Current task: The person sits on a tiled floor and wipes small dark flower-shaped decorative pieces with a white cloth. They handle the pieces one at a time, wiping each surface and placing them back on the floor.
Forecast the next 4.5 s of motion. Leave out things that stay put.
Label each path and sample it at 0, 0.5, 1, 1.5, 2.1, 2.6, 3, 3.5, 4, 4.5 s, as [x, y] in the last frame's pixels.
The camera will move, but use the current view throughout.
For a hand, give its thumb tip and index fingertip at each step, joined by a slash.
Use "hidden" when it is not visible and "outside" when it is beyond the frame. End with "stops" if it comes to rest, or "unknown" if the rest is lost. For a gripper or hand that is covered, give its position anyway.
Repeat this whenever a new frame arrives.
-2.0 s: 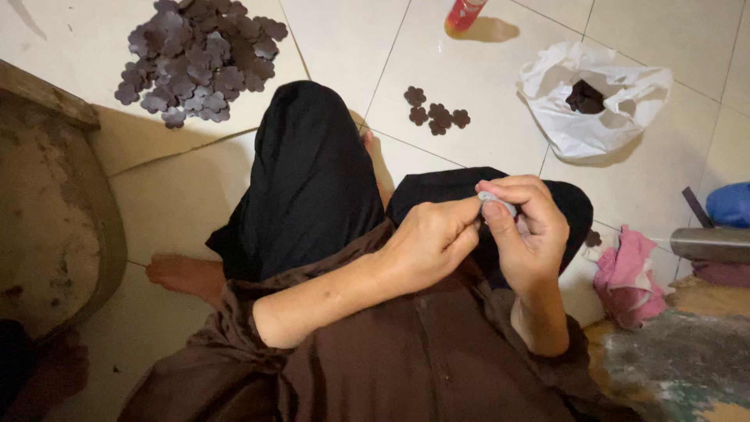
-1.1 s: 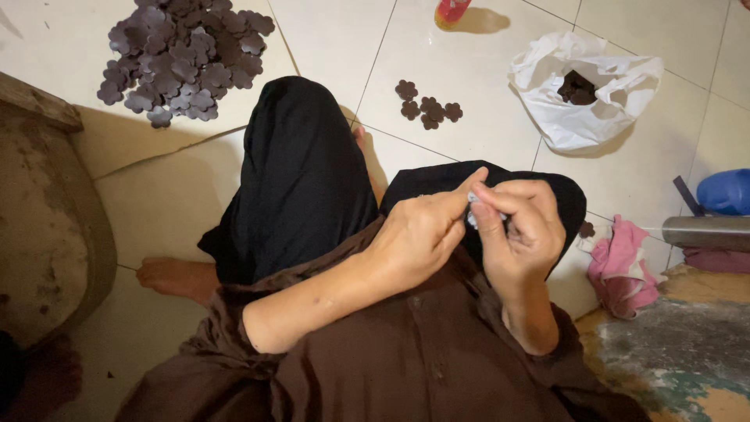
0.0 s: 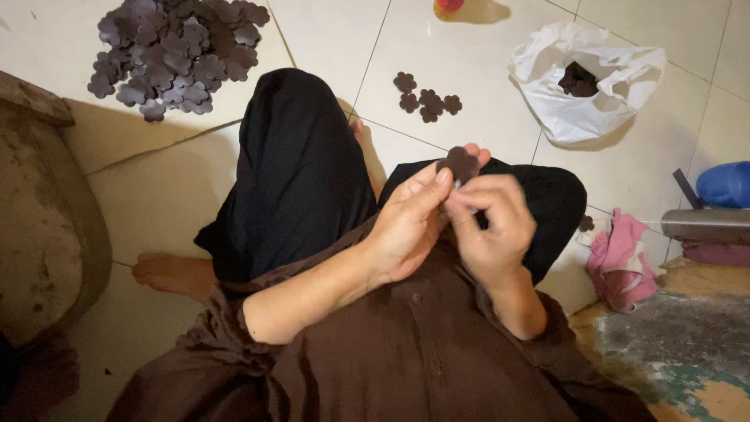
small white cloth: [457, 186] [466, 177] [494, 175] [464, 173] [443, 143] [435, 142] [430, 151] [432, 155] stops
dark flower-shaped piece: [458, 165] [459, 165] [449, 152] [453, 176] [425, 138] [420, 149] [420, 152] [422, 157] stops
left hand: [446, 170]/[479, 155] [449, 172]/[478, 155] [441, 160]/[466, 145] [452, 184]/[453, 163] [436, 135]/[441, 123] [408, 173]/[422, 145] [407, 190]/[418, 151] [411, 193]/[420, 158] stops
right hand: [452, 192]/[464, 193] [458, 180]/[468, 181] [504, 183]/[508, 158] [466, 168]/[460, 160] [439, 133]/[436, 111] [430, 137]/[433, 123] [421, 147]/[423, 145] [422, 146]/[427, 143] [425, 149]/[430, 149] [426, 150]/[430, 151]

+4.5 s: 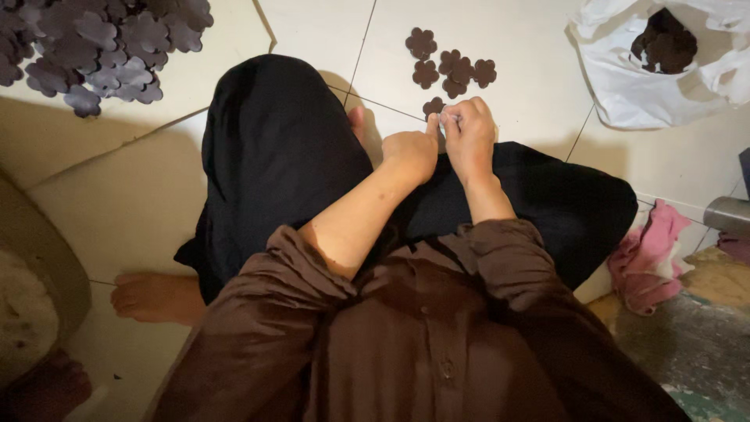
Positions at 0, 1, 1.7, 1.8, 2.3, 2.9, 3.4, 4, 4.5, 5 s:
small white cloth: [448, 120] [459, 112] [447, 119] [445, 120] [450, 118] [449, 116] [453, 103] [436, 105] [463, 109] [466, 104]
left hand: [426, 149]/[432, 108] [419, 153]/[433, 104] [433, 141]/[433, 119] [431, 145]/[432, 121] [436, 141]/[435, 118] [433, 143]/[433, 127] [430, 139]/[430, 120] [428, 138]/[432, 118] [429, 132]/[434, 114] [443, 91]/[444, 68]
right hand: [441, 108]/[445, 110] [463, 86]/[454, 90] [443, 115]/[442, 91] [443, 110]/[441, 94] [444, 108]/[444, 93] [448, 101]/[449, 101] [450, 90]/[454, 90] [439, 94]/[437, 93] [451, 89]/[453, 83] [450, 88]/[462, 62]

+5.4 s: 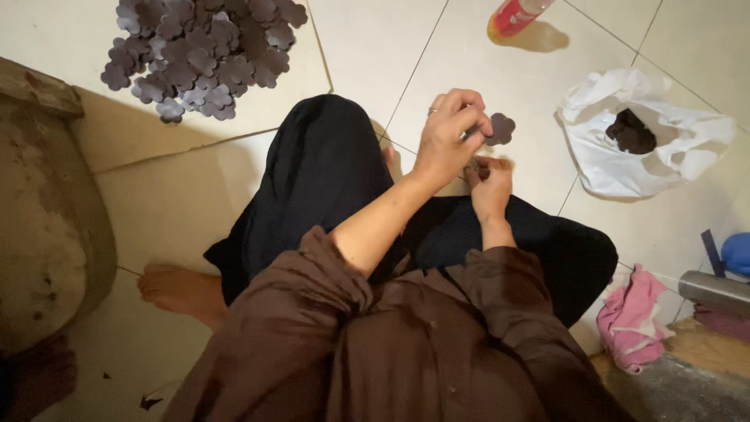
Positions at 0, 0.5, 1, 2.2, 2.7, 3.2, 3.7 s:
small white cloth: [475, 168] [480, 164] [483, 165] [484, 166] [476, 166] [470, 162] [455, 163]
dark flower-shaped piece: [471, 131] [356, 37] [240, 77] hidden hidden hidden hidden
dark flower-shaped piece: [445, 131] [445, 131] [445, 131] [445, 131] [445, 131] [446, 141] [445, 161]
left hand: [483, 131]/[485, 128] [348, 43]/[344, 29] [247, 81]/[235, 49] unknown
right hand: [460, 149]/[472, 139] [463, 150]/[473, 134] [466, 150]/[477, 138] [467, 150]/[477, 137] [463, 149]/[473, 135] [459, 147]/[472, 135] [448, 146]/[451, 141]

